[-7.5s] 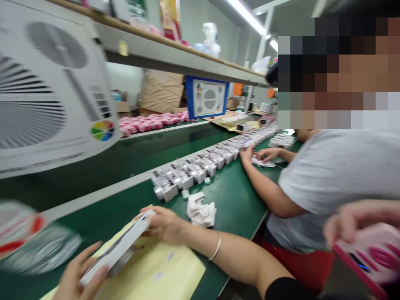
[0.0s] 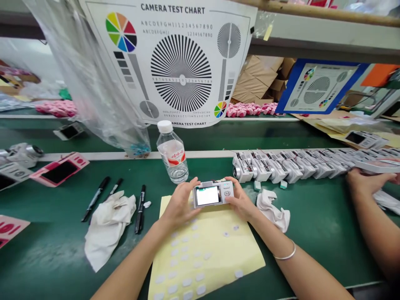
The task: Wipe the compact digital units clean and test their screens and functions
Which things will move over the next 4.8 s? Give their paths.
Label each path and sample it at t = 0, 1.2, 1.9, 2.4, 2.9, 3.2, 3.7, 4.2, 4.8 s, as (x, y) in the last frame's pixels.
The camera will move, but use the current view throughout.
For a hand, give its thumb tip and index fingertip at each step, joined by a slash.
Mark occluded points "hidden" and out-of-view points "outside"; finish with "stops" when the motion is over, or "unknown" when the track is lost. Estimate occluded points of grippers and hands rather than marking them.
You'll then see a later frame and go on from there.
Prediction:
left hand: (200, 204)/(198, 179) (204, 205)/(196, 177) (204, 205)/(196, 177) (205, 206)/(198, 179) (206, 206)/(197, 178) stops
right hand: (225, 199)/(225, 179) (226, 196)/(226, 180) (226, 197)/(227, 180) (228, 193)/(229, 181) (229, 192)/(227, 180) (229, 192)/(226, 180) (228, 191)/(226, 181) stops

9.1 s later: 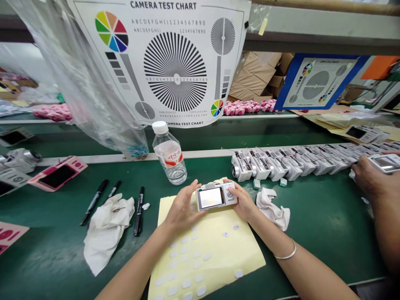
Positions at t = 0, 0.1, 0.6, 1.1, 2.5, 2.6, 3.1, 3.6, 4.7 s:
silver compact camera with flip screen: (216, 196) (216, 196) (216, 196) (213, 205) (209, 235) (209, 235) (198, 233) (190, 239) (193, 237)
left hand: (205, 207)/(196, 180) (205, 207)/(196, 180) (204, 207)/(198, 180) (207, 214)/(208, 187) (195, 191)/(195, 185) (187, 187)/(191, 184) (208, 225)/(183, 205) (153, 200)/(185, 214) (165, 245)/(190, 223)
right hand: (227, 188)/(224, 181) (228, 188)/(224, 181) (227, 186)/(224, 179) (224, 192)/(221, 189) (241, 216)/(226, 210) (238, 214)/(225, 208) (229, 229)/(216, 217) (234, 229)/(219, 221) (233, 227)/(219, 221)

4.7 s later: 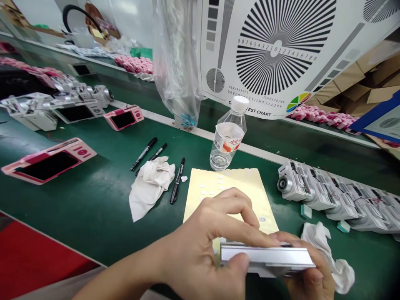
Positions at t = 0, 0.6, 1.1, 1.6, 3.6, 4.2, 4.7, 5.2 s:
silver compact camera with flip screen: (266, 258) (265, 251) (267, 254) (260, 239) (270, 260) (271, 256) (271, 257) (270, 261)
small teal and white sponge block: (306, 212) (306, 212) (306, 212) (306, 212) (297, 277) (339, 274) (305, 277) (295, 288)
left hand: (249, 262)/(307, 261) (254, 252)/(276, 261) (270, 250)/(289, 236) outside/(276, 204) outside/(285, 231) outside/(285, 230) outside/(286, 231) outside/(287, 234)
right hand: (316, 272)/(290, 248) (310, 267)/(289, 245) (309, 265)/(281, 241) (292, 216)/(280, 205) (298, 296)/(296, 266) (332, 286)/(310, 255) (300, 287)/(294, 254) (296, 299)/(286, 283)

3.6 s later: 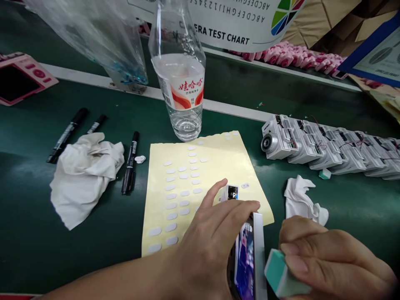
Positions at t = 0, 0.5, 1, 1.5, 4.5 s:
silver compact camera with flip screen: (246, 250) (247, 248) (247, 248) (246, 251) (242, 263)
small teal and white sponge block: (283, 274) hidden (301, 271) (279, 277) (301, 290)
left hand: outside/(266, 209) outside/(265, 208) outside/(267, 209) outside/(269, 212) outside/(274, 222)
right hand: (283, 289)/(283, 266) (334, 281)/(303, 243) (286, 275)/(280, 247) (280, 290)/(267, 275) (299, 279)/(290, 272)

